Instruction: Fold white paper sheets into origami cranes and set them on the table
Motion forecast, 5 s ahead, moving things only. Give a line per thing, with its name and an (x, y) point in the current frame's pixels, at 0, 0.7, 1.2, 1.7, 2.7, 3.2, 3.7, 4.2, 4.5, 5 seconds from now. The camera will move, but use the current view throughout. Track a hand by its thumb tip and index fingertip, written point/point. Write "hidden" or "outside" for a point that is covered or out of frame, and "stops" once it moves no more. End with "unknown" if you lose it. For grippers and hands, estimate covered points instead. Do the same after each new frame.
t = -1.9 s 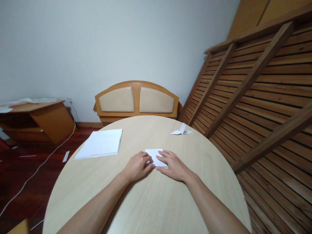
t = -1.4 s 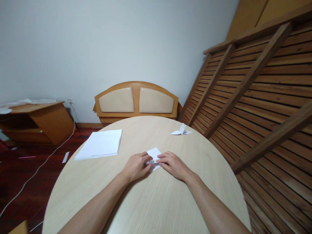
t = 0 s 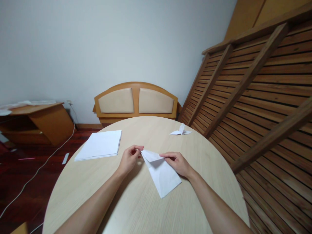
folded white paper sheet: (161, 171) (163, 176) (170, 192) (161, 175) (153, 154) (156, 161) (156, 162) (156, 162) (155, 162) (153, 159)
left hand: (143, 149)/(143, 150) (149, 154)/(146, 152) (154, 162)/(154, 162) (146, 153)/(144, 153) (147, 156)/(151, 151) (149, 163)/(152, 164) (152, 165)/(153, 154) (150, 163)/(145, 152) (152, 165)/(149, 153) (148, 164)/(149, 153)
right hand: (163, 158)/(158, 157) (161, 160)/(159, 159) (154, 165)/(153, 168) (162, 159)/(162, 162) (160, 157)/(157, 158) (155, 178)/(151, 158) (156, 179)/(151, 158) (156, 179)/(151, 160) (158, 178)/(154, 159) (161, 172)/(159, 155)

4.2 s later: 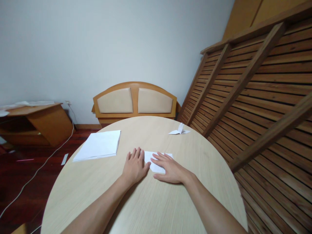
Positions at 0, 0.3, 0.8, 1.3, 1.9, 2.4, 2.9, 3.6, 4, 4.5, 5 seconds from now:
folded white paper sheet: (155, 162) (154, 161) (152, 159) (154, 159) (155, 159) (154, 159) (154, 158) (152, 155) (154, 158) (150, 156) (151, 158)
left hand: (149, 163)/(144, 151) (151, 164)/(148, 152) (147, 163)/(148, 153) (151, 168)/(153, 164) (152, 168)/(153, 164) (152, 167)/(152, 165) (152, 165)/(153, 162) (151, 165)/(153, 167) (148, 165)/(154, 157) (148, 163)/(150, 153) (150, 165)/(152, 155)
right hand: (155, 178)/(150, 159) (156, 177)/(152, 158) (160, 172)/(158, 155) (160, 173)/(157, 157) (165, 171)/(160, 159) (162, 172)/(159, 159) (163, 171)/(158, 156) (161, 160)/(160, 161) (161, 158)/(156, 153) (150, 173)/(152, 154) (154, 170)/(150, 156)

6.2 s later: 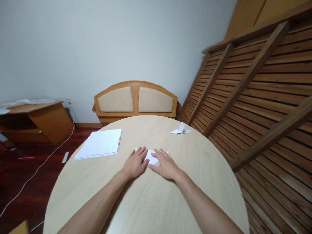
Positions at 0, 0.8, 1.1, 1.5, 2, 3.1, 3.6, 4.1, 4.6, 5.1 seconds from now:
left hand: (148, 160)/(148, 150) (154, 167)/(155, 156) (150, 169)/(156, 159) (149, 164)/(154, 157) (151, 163)/(153, 162) (149, 166)/(153, 158) (150, 165)/(153, 158) (151, 164)/(153, 159) (151, 160)/(153, 159) (147, 155)/(151, 152)
right hand: (149, 166)/(151, 154) (167, 152)/(168, 146) (169, 153)/(164, 149) (158, 161)/(152, 155) (157, 163)/(157, 158) (162, 157)/(161, 154) (159, 161)/(158, 156) (159, 159)/(159, 156) (160, 155)/(159, 156) (161, 151)/(166, 140)

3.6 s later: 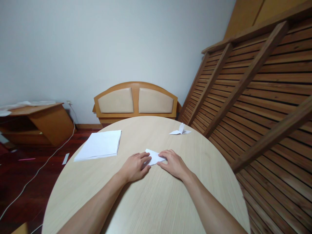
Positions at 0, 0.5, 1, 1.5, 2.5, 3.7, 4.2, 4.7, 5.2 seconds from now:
folded white paper sheet: (154, 157) (154, 156) (153, 155) (156, 154) (151, 154) (149, 157) (154, 162) (155, 178) (152, 172)
left hand: (149, 166)/(152, 159) (150, 165)/(152, 160) (150, 162)/(152, 160) (146, 156)/(150, 153) (138, 157)/(147, 142) (146, 151)/(146, 144) (150, 155)/(149, 146) (153, 157)/(151, 160) (150, 153)/(148, 157)
right hand: (158, 162)/(157, 157) (158, 160)/(158, 157) (159, 156)/(158, 157) (160, 152)/(165, 141) (153, 163)/(156, 156) (156, 165)/(147, 155) (160, 149)/(160, 148) (153, 158)/(152, 159) (153, 157)/(154, 160)

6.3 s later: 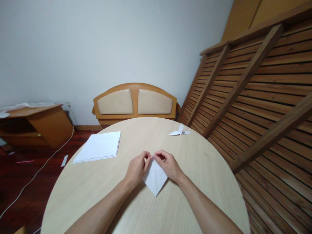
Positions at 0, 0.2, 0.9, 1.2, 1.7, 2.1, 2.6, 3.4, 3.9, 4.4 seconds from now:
folded white paper sheet: (156, 176) (156, 176) (152, 166) (150, 166) (154, 163) (152, 162) stops
left hand: (150, 157)/(149, 159) (151, 157)/(150, 161) (144, 155)/(144, 154) (142, 157)/(141, 154) (149, 167)/(152, 157) (148, 165)/(147, 154) (149, 168)/(151, 156) (140, 169)/(148, 156) (143, 169)/(149, 159) (142, 170)/(149, 161)
right hand: (154, 155)/(153, 156) (155, 154)/(154, 157) (155, 157)/(154, 148) (150, 167)/(146, 161) (157, 160)/(154, 155) (154, 166)/(154, 155) (156, 162)/(153, 152) (151, 174)/(149, 158) (154, 169)/(151, 167) (152, 173)/(150, 170)

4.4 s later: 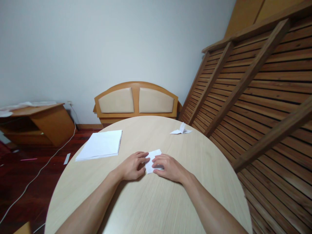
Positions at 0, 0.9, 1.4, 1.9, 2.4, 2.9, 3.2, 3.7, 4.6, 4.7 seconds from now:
folded white paper sheet: (153, 161) (156, 161) (156, 159) (157, 153) (152, 157) (154, 159) stops
left hand: (144, 169)/(151, 160) (147, 161)/(149, 156) (148, 159)/(149, 153) (145, 153)/(150, 151) (145, 162)/(153, 158) (150, 168)/(154, 156) (150, 169)/(156, 158) (144, 165)/(152, 155) (147, 159)/(150, 156) (147, 159)/(150, 155)
right hand: (154, 172)/(152, 169) (156, 168)/(153, 161) (157, 168)/(157, 145) (164, 154)/(158, 151) (161, 166)/(150, 156) (155, 162)/(155, 152) (154, 165)/(154, 153) (156, 166)/(153, 158) (156, 161)/(157, 163) (157, 161)/(156, 161)

